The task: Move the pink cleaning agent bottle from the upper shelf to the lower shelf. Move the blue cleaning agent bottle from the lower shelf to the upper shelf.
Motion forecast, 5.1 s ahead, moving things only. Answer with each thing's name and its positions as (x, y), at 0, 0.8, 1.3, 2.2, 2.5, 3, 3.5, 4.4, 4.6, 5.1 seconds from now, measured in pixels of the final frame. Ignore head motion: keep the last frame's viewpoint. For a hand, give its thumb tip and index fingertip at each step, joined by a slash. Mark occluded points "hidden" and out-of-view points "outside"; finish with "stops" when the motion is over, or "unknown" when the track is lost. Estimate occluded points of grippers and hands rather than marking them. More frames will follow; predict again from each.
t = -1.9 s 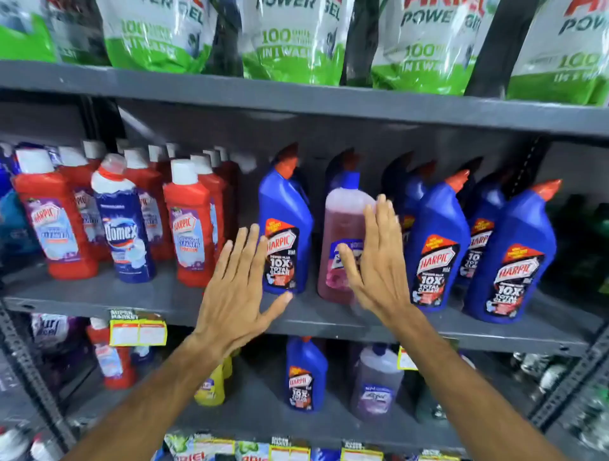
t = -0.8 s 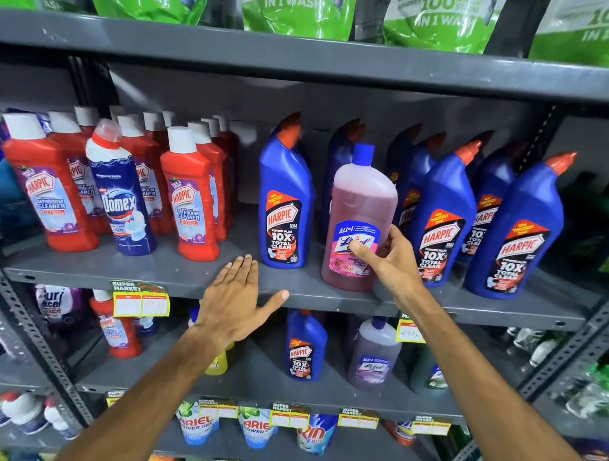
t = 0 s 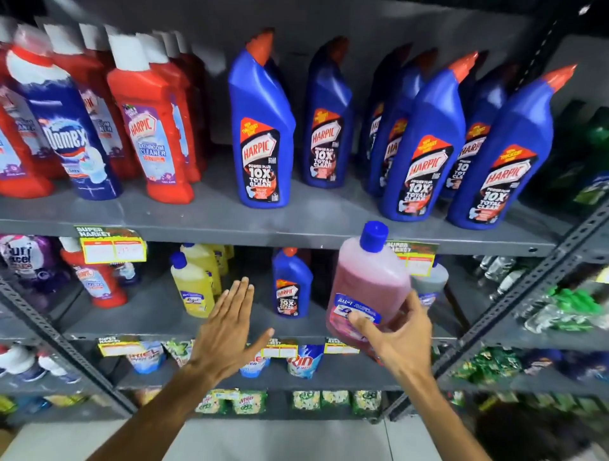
pink Lizol bottle: (366, 291) (331, 292) (326, 287) stops
blue Harpic bottle: (290, 284) (290, 284) (290, 284) (285, 285) (287, 293) (302, 231) (327, 150) (329, 151) stops
left hand: (270, 329)/(247, 287) (276, 326)/(255, 304) (276, 331)/(254, 306) (273, 334)/(254, 309) (267, 343)/(245, 307) (256, 275)/(221, 220) (267, 231)/(227, 189) stops
right hand: (352, 320)/(380, 292) (318, 307)/(342, 303) (309, 303)/(341, 300) (278, 290)/(292, 272) (278, 301)/(292, 280) (286, 239)/(312, 198) (315, 124)/(338, 90) (321, 206)/(341, 176) stops

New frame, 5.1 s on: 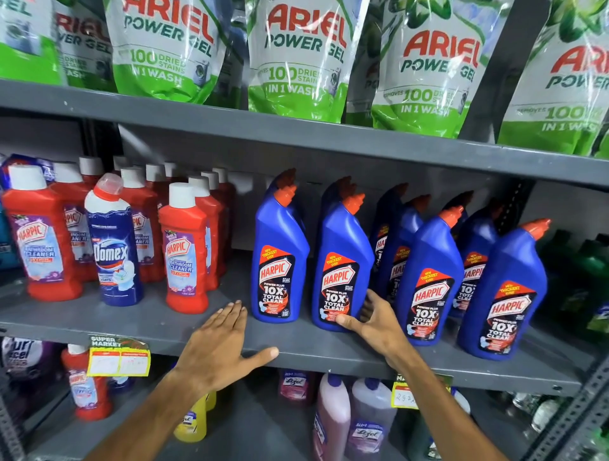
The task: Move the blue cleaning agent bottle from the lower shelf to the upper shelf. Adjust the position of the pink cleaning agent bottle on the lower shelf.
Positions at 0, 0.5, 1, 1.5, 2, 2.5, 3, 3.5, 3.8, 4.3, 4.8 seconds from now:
pink Lizol bottle: (331, 420) (331, 420) (331, 420) (331, 420) (332, 414) (324, 410) (293, 399) (297, 399) (299, 399) (298, 402) (305, 398)
blue Harpic bottle: (342, 266) (343, 265) (343, 262) (355, 271) stops
left hand: (274, 351)/(242, 300) (275, 349)/(243, 300) (275, 348)/(243, 300) (269, 426)/(247, 363) outside/(244, 430) outside/(242, 432) outside/(244, 428) outside/(245, 428) outside/(245, 427) outside/(244, 429) outside/(206, 414)
right hand: (334, 321)/(348, 295) (336, 319)/(348, 294) (336, 319)/(348, 293) (353, 371)/(364, 354) (316, 449)/(337, 434) (305, 445)/(326, 432) (286, 434)/(300, 412) (292, 437)/(304, 415) (293, 439)/(308, 418) (290, 439)/(312, 411) (255, 446)/(267, 411)

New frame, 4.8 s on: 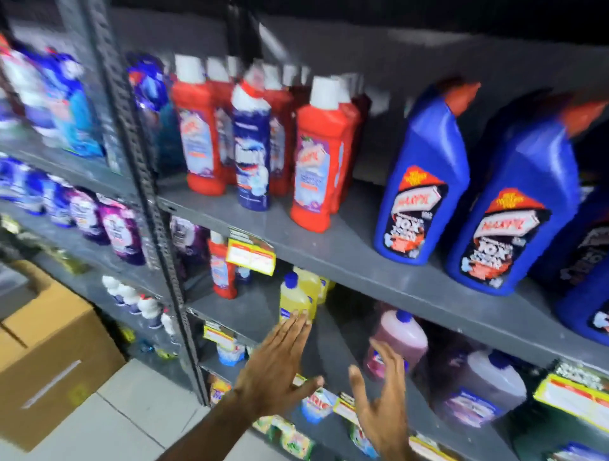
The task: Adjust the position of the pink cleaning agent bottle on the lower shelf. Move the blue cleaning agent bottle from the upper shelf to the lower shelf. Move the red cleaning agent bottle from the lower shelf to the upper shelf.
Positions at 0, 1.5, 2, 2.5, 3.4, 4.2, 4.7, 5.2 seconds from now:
dark blue Domex bottle: (250, 147) (265, 150) (262, 152) (215, 181) (242, 287) (248, 276) (233, 273) (233, 273)
left hand: (322, 377)/(308, 321) (194, 214)/(178, 186) (193, 213)/(176, 182) (179, 282)/(169, 244) (216, 315)/(198, 291) (215, 315)/(199, 293) (211, 312)/(198, 291) (208, 323)/(194, 292)
right hand: (353, 365)/(368, 338) (235, 179)/(257, 164) (234, 183)/(257, 170) (183, 221)/(200, 199) (232, 308)/(245, 296) (241, 301)/(265, 290) (207, 275)/(226, 267) (202, 290)/(217, 277)

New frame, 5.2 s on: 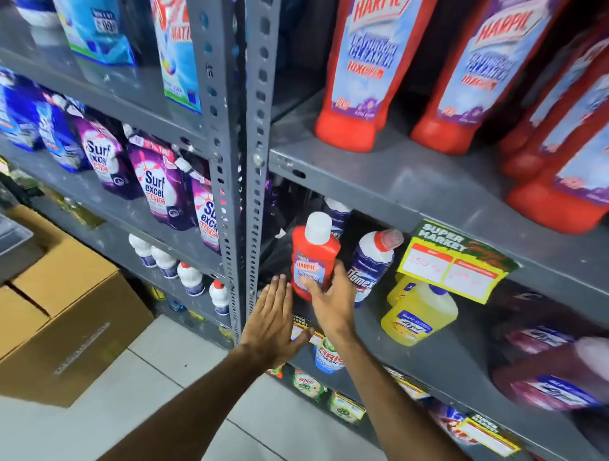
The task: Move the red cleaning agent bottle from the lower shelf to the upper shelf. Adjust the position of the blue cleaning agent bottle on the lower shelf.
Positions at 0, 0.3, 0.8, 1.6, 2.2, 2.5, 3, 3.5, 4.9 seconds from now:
dark blue Domex bottle: (369, 267) (369, 267) (369, 267) (369, 267) (369, 267) (369, 267) (369, 267) (369, 267) (320, 245)
red Harpic bottle: (313, 259) (350, 291) (577, 171) (522, 45) (499, 50) (497, 56) (519, 33) stops
left hand: (313, 327)/(287, 281) (312, 345)/(281, 283) (356, 213)/(303, 124) (387, 200)/(325, 131) (385, 200)/(322, 131) (387, 198)/(323, 127) (373, 210)/(322, 134) (318, 314)/(291, 275) (310, 308)/(284, 271)
right hand: (303, 283)/(320, 266) (327, 314)/(343, 286) (429, 244)/(471, 189) (467, 83)/(508, 67) (431, 154)/(460, 117) (432, 157)/(463, 124) (455, 172)/(508, 128) (363, 318)/(383, 289) (307, 276)/(322, 267)

